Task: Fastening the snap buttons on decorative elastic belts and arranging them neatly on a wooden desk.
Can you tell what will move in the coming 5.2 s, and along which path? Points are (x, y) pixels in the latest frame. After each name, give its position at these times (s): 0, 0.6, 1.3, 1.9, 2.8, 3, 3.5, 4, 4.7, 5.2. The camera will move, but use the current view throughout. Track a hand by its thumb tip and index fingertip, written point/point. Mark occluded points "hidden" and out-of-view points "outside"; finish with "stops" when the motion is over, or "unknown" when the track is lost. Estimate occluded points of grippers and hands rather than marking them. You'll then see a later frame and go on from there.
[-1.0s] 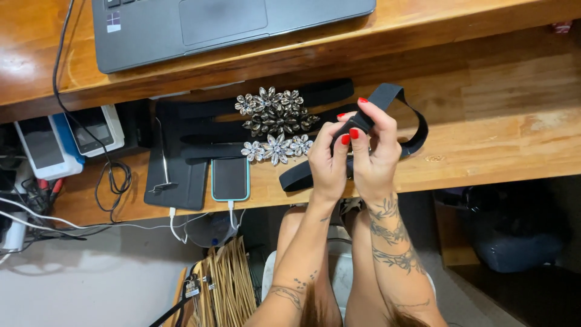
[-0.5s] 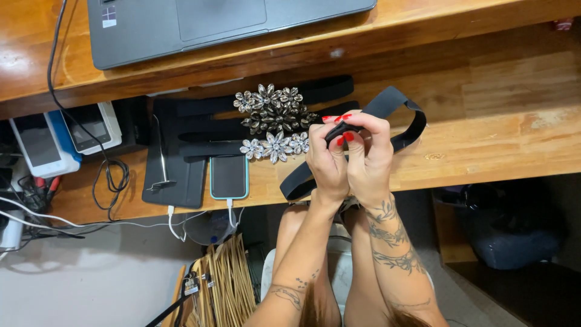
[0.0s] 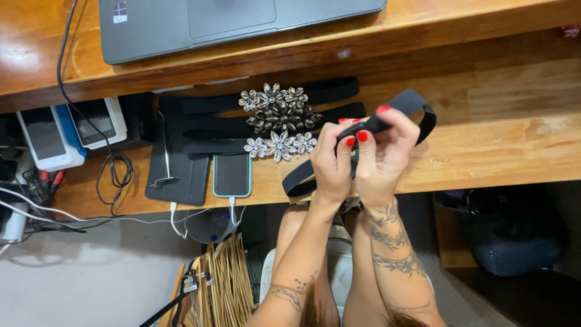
black elastic belt with smoky gray jewels: (361, 133) (385, 170) (569, 158) (574, 85) (501, 81) stops
black elastic belt with clear crystal flowers: (281, 145) (281, 145) (281, 145) (281, 145) (281, 145) (281, 145) (288, 147) (331, 159) (332, 154) (335, 153)
left hand: (349, 134)/(356, 129) (345, 182)/(340, 179) (418, 112)/(414, 92) (445, 25)/(442, 23) (228, 186)/(233, 177) (194, 163)/(170, 152) (197, 151)/(189, 149) (232, 170)/(232, 179) (319, 159)/(315, 148) (332, 124)/(331, 139)
right hand: (367, 129)/(388, 110) (431, 137)/(423, 138) outside outside (422, 157)/(422, 141) (373, 134)/(383, 114) (362, 140)/(370, 112) (415, 135)/(421, 149) (327, 163)/(322, 144) (328, 143)/(338, 116)

